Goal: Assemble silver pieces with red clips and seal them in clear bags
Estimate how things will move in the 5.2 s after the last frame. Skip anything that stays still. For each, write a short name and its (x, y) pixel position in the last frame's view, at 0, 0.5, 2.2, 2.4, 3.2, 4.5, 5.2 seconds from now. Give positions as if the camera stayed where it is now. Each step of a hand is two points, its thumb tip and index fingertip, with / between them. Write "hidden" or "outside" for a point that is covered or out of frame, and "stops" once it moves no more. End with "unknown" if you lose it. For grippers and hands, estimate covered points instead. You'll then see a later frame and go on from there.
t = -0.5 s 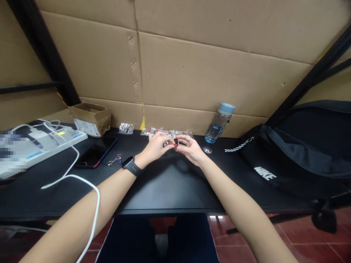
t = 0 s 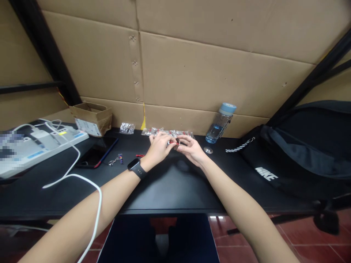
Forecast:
round silver piece: (178, 143) (176, 144) (176, 152) (175, 153) (189, 147) (191, 146) hidden
round silver piece: (208, 150) (208, 150) (208, 150) (208, 150) hidden (208, 152) (191, 145)
small red clip: (176, 145) hidden (176, 150) (175, 150) (191, 145) (191, 142) hidden
small red clip: (139, 156) (139, 156) (139, 156) (139, 156) (141, 156) (167, 148) (172, 145)
left hand: (175, 143)/(176, 144) (173, 143)/(174, 145) (177, 152)/(177, 154) unknown
right hand: (179, 149)/(179, 138) (177, 148)/(178, 139) (178, 148)/(178, 149) (178, 149)/(177, 150) (193, 143)/(192, 145) (209, 157)/(206, 149) (192, 153)/(188, 144)

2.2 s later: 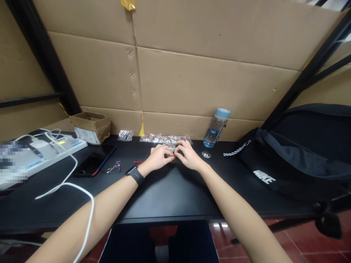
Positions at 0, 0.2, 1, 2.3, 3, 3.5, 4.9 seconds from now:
round silver piece: (174, 158) (173, 158) (187, 152) (188, 151) hidden hidden hidden
round silver piece: (206, 155) (206, 155) hidden (205, 157) (188, 151) (176, 148) (174, 150)
small red clip: (173, 156) (173, 155) (189, 150) (189, 147) hidden hidden hidden
small red clip: (137, 162) (137, 162) (138, 163) (164, 154) (169, 151) (174, 150) (173, 151)
right hand: (176, 154)/(175, 155) (175, 155)/(175, 156) (191, 148)/(190, 150) (207, 161)/(204, 154) (190, 159)/(186, 149) (176, 157)/(177, 140) (176, 153)/(176, 155)

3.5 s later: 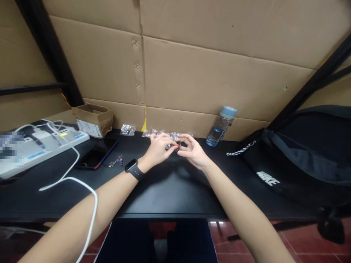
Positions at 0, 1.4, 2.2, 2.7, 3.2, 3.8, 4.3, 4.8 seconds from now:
empty clear bag: (128, 130) (128, 130) (128, 130) (128, 130) (130, 131) (135, 140) (131, 147) (131, 147)
round silver piece: (180, 145) (178, 147) (182, 156) (187, 159) (186, 162) (184, 162) (183, 164) (178, 163)
small red clip: (178, 147) (177, 148) (184, 151) (188, 154) (188, 158) (185, 158) (183, 160) (177, 160)
left hand: (176, 146)/(176, 148) (175, 148)/(175, 151) (168, 148)/(168, 146) (131, 143)/(132, 140) (141, 140)/(138, 135) (156, 146)/(155, 143) (177, 164)/(187, 160) (177, 159)/(177, 162)
right hand: (179, 154)/(181, 137) (179, 150)/(179, 152) (185, 152)/(186, 154) (188, 154)/(190, 156) (187, 157)/(189, 160) (185, 158)/(188, 160) (190, 148)/(188, 148) (192, 149)/(190, 147)

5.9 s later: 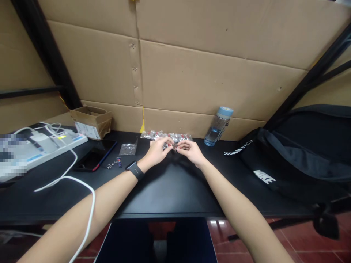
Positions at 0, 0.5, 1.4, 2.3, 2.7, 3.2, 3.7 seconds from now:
empty clear bag: (128, 149) (128, 149) (130, 148) (173, 156) stops
round silver piece: (176, 148) (175, 153) (174, 154) (184, 151) (184, 157) (184, 157) (180, 158)
round silver piece: (174, 148) (174, 153) (172, 154) (183, 152) (183, 158) (183, 157) (179, 158)
small red clip: (178, 148) (178, 154) (176, 156) (188, 152) (187, 155) (187, 155) (183, 157)
small red clip: (171, 148) (171, 154) (169, 156) (181, 153) hidden hidden hidden
left hand: (171, 147)/(173, 145) (171, 153)/(171, 145) (138, 143)/(139, 143) (162, 166)/(177, 162) (172, 168)/(179, 160) (172, 171)/(179, 164) (173, 173)/(180, 163)
right hand: (176, 151)/(177, 146) (175, 157)/(172, 150) (172, 161)/(170, 150) (185, 158)/(181, 150) (185, 163)/(184, 158) (183, 163)/(183, 158) (184, 161)/(179, 158)

